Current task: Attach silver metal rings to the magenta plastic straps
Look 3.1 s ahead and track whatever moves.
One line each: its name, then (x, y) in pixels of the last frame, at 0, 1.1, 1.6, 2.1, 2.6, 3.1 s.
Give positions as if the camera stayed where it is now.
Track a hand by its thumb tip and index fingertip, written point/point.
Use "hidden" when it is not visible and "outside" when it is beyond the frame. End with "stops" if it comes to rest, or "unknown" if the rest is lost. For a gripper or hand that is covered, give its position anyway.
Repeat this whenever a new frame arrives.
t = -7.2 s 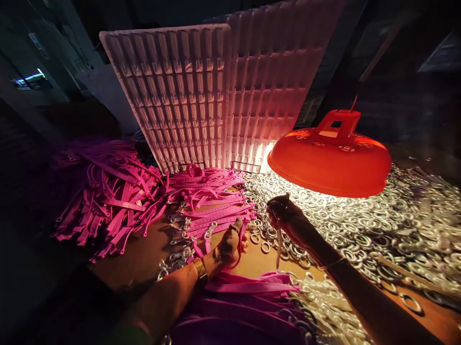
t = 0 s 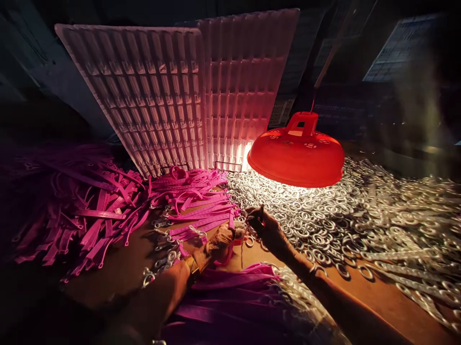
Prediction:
magenta plastic strap: (230, 245) (236, 250) (236, 259) (235, 260) (198, 277) (196, 304)
silver metal ring: (250, 218) (255, 228) (253, 234) (252, 226) hidden hidden
right hand: (251, 216)/(251, 218) (257, 226)/(258, 232) (254, 230)/(257, 237) (251, 227)/(253, 233) outside/(273, 344) outside

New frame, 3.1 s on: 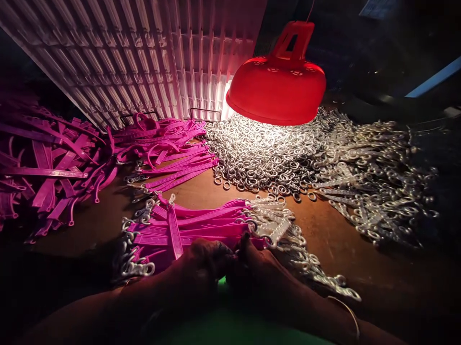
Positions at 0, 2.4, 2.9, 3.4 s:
magenta plastic strap: hidden (223, 178) (213, 182) (209, 180)
left hand: (242, 260)/(237, 280) (224, 183)/(226, 174) (223, 189)/(217, 189) (221, 170)/(218, 180)
right hand: (237, 269)/(229, 257) (242, 179)/(241, 188) (246, 147)/(246, 143) (246, 143)/(242, 139)

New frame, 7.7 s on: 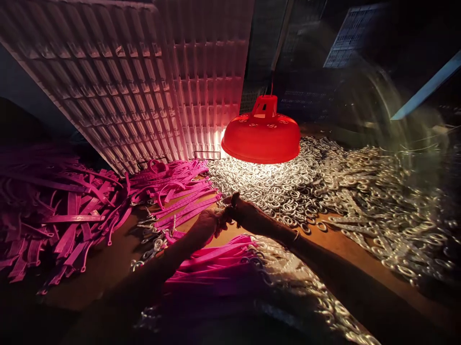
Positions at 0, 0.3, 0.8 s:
magenta plastic strap: (215, 225) (222, 266) (192, 281)
left hand: (232, 211)/(227, 221) (245, 264)/(237, 277) (249, 302)/(244, 318)
right hand: (226, 211)/(227, 212) (243, 285)/(242, 269) (245, 317)/(240, 305)

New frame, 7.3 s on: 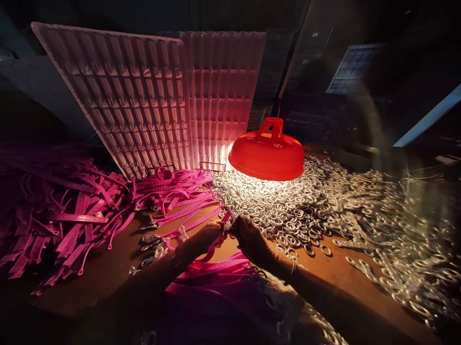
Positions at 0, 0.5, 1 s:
silver metal ring: hidden (244, 204) (238, 216)
right hand: (235, 234)/(233, 232) (245, 200)/(247, 203) (239, 213)/(242, 221)

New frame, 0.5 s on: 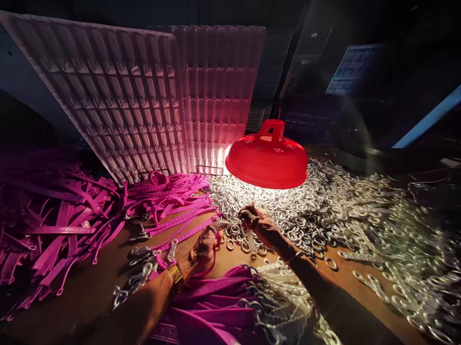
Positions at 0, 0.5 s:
silver metal ring: (241, 215) (235, 228)
right hand: (242, 210)/(244, 213) (236, 225)/(239, 233)

